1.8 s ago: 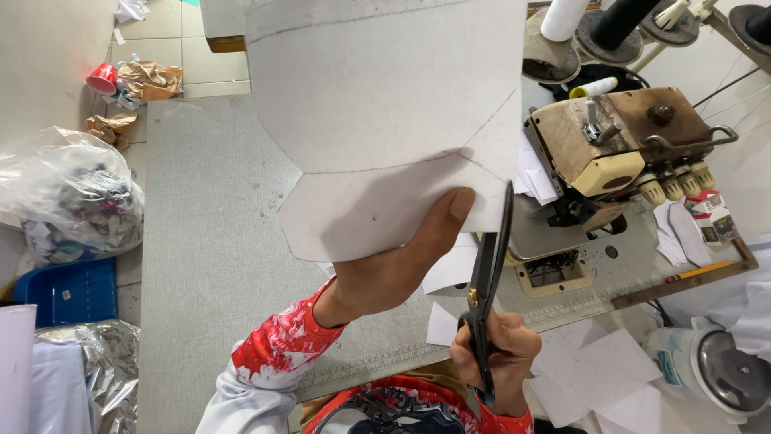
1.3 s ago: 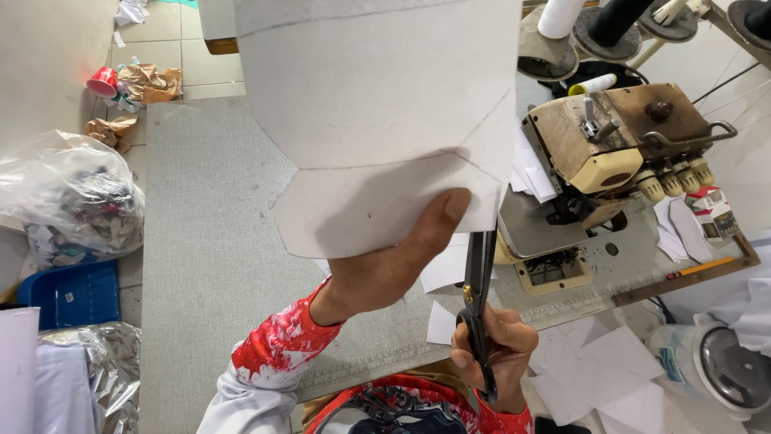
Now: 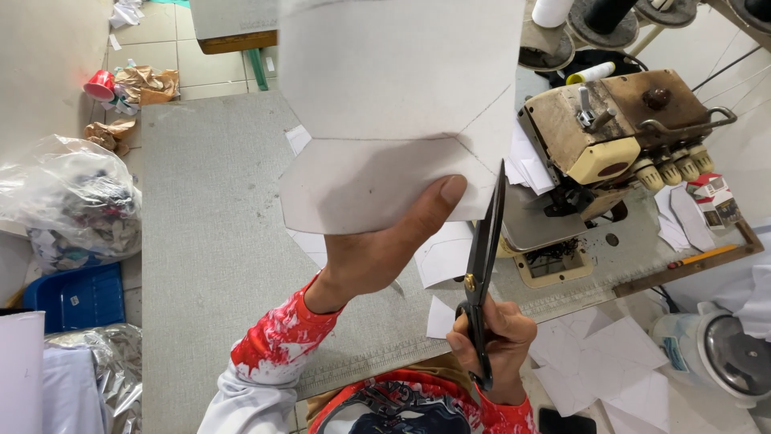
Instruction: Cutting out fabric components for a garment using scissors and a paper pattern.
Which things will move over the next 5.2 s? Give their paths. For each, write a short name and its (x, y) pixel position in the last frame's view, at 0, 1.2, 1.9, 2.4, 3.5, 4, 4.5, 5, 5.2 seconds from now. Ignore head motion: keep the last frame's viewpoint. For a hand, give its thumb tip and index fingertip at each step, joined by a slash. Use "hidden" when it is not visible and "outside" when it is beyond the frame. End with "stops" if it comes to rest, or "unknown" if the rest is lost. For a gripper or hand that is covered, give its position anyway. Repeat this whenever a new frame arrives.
black tailor's scissors: (477, 281) (479, 297) (485, 293) stops
white fabric piece with pencil lines: (395, 108) (416, 125) (418, 125) (417, 125) (422, 132) (422, 134) (424, 137) (429, 141) (432, 143)
left hand: (456, 190)/(441, 153) (431, 200)/(421, 161) (435, 200)/(426, 157) (434, 198)/(425, 161) (360, 183)/(436, 208) (339, 175)/(437, 217) (331, 180)/(437, 217) (348, 189)/(440, 220) (346, 187)/(443, 222)
right hand: (448, 335)/(479, 289) (472, 361)/(486, 306) (474, 353)/(494, 301) (473, 351)/(493, 298) (470, 347)/(491, 306) stops

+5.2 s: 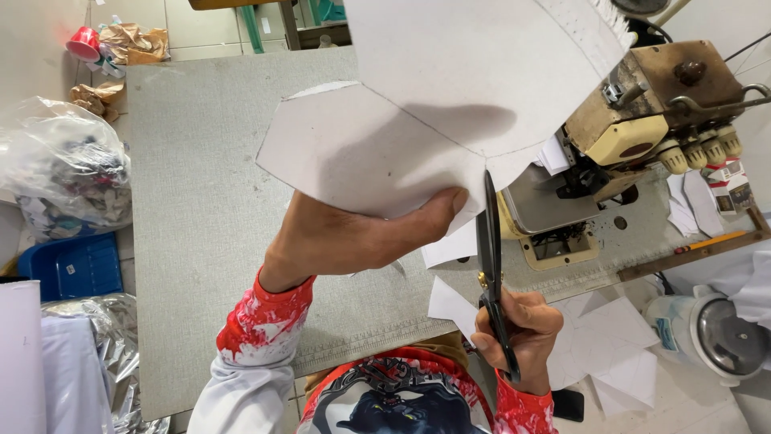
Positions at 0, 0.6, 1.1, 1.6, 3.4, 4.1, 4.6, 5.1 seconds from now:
black tailor's scissors: (492, 276) (490, 276) (491, 276) (490, 275) (479, 279) (597, 252) (525, 267) (488, 289)
white fabric piece with pencil lines: (443, 113) (444, 114) (448, 118) (449, 117) (441, 97) (463, 107) (441, 59) (435, 95)
left hand: (348, 161)/(452, 201) (357, 163)/(452, 204) (350, 159)/(457, 211) (367, 167)/(456, 213) (439, 171)/(423, 139) (421, 165)/(411, 84) (407, 90)/(362, 15) (415, 154)/(380, 14)
right hand: (472, 335)/(497, 287) (470, 335)/(495, 287) (466, 332)/(491, 287) (468, 337)/(491, 287) (462, 334)/(483, 290) (548, 329)/(593, 271) (505, 345)/(530, 275) (491, 366)/(497, 291)

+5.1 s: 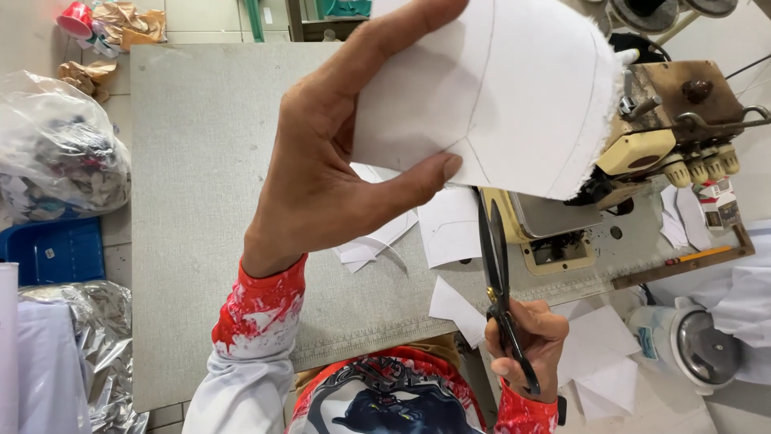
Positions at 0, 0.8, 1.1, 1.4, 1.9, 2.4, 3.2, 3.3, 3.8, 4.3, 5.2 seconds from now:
white fabric piece with pencil lines: (488, 94) (482, 123) (475, 131) (478, 135) (483, 136) (489, 136) (500, 137) (500, 137) (502, 142) (499, 142) (504, 153)
left hand: (459, 153)/(442, 9) (456, 169)/(457, 40) (448, 178)/(456, 51) (451, 187)/(462, 59) (452, 188)/(470, 62) (458, 185)/(472, 66) (465, 187)/(486, 72) (464, 187)/(487, 72) (463, 191)/(494, 76) (460, 192)/(493, 76) (456, 200)/(501, 83)
right hand: (500, 368)/(507, 294) (493, 357)/(511, 296) (494, 357)/(511, 297) (497, 357)/(512, 299) (494, 354)/(513, 303) (492, 352)/(512, 303) (487, 351)/(507, 299) (487, 350)/(507, 301) (495, 358)/(510, 302) (493, 357)/(509, 302) (486, 346)/(507, 296)

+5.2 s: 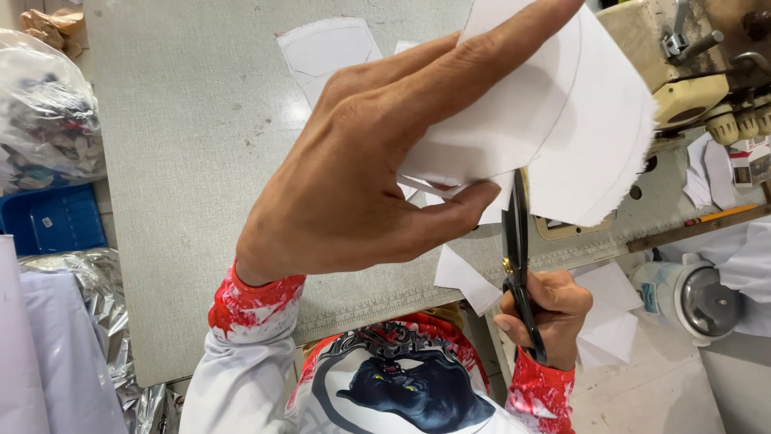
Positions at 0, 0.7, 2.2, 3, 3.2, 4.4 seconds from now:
black tailor's scissors: (516, 262) (527, 224) (546, 217) (527, 226) (535, 226) (546, 230)
white fabric piece with pencil lines: (538, 111) outside outside outside outside outside
left hand: (472, 171)/(545, 9) (463, 29)/outside (477, 65)/(439, 16) (448, 42)/outside (460, 26)/outside (501, 84)/(415, 2)
right hand: (496, 319)/(521, 268) (508, 289)/(537, 240) (516, 297)/(555, 232) (505, 309)/(537, 239) (510, 306)/(544, 235) (530, 335)/(548, 235)

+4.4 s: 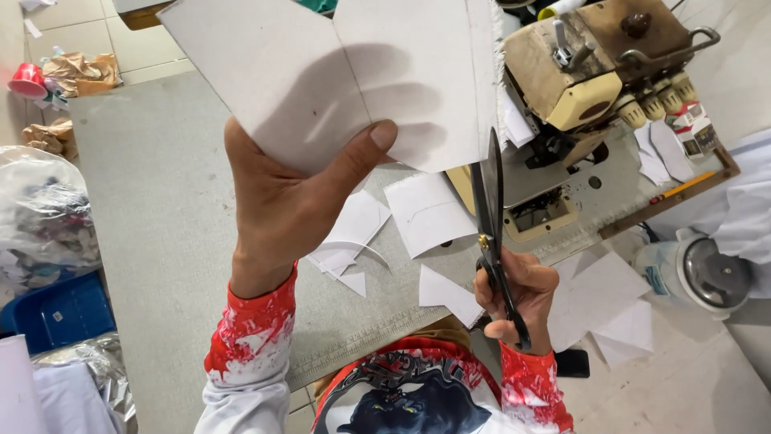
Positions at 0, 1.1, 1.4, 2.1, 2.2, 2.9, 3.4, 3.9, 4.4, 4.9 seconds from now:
white fabric piece with pencil lines: (355, 75) (371, 87) (369, 88) (359, 85) (358, 85) (354, 85) (357, 83) (360, 87) (365, 89) (365, 93)
left hand: (383, 137)/(303, 89) (397, 145)/(352, 101) (402, 146)/(362, 105) (394, 143)/(355, 105) (396, 142)/(366, 103) (389, 141)/(322, 97) (389, 137)/(311, 97) (393, 139)/(316, 97) (400, 140)/(354, 99) (395, 145)/(332, 106)
right hand: (494, 341)/(495, 244) (496, 335)/(499, 242) (495, 332)/(496, 240) (492, 333)/(496, 240) (492, 334)/(495, 241) (490, 334)/(495, 241) (491, 332)/(489, 238) (492, 329)/(493, 237) (487, 329)/(491, 234) (483, 325)/(493, 235)

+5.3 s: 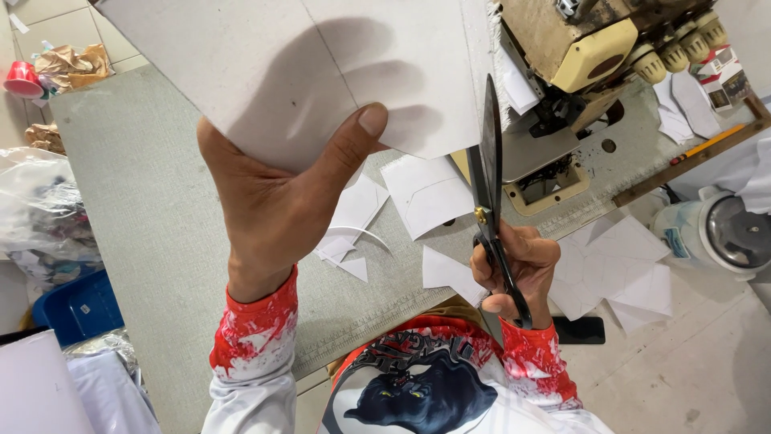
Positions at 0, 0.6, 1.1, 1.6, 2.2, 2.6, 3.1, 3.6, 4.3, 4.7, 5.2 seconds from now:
white fabric piece with pencil lines: (331, 65) (332, 66) (334, 64) (337, 63) (343, 64) (347, 68) (351, 63) (370, 69) (373, 73) (383, 79) (382, 79)
left hand: (375, 121)/(299, 78) (376, 125)/(327, 85) (377, 124)/(333, 95) (378, 122)/(338, 98) (386, 126)/(344, 91) (387, 126)/(348, 94) (393, 122)/(360, 94) (409, 127)/(376, 95) (407, 133)/(364, 102) (419, 133)/(395, 92) (418, 131)/(400, 91)
right hand: (490, 310)/(496, 213) (481, 302)/(498, 218) (478, 301)/(499, 222) (476, 299)/(501, 226) (470, 291)/(499, 227) (468, 287)/(498, 228) (467, 282)/(496, 227) (469, 268)/(499, 220) (465, 265)/(492, 224) (467, 266)/(496, 218) (462, 262)/(492, 217)

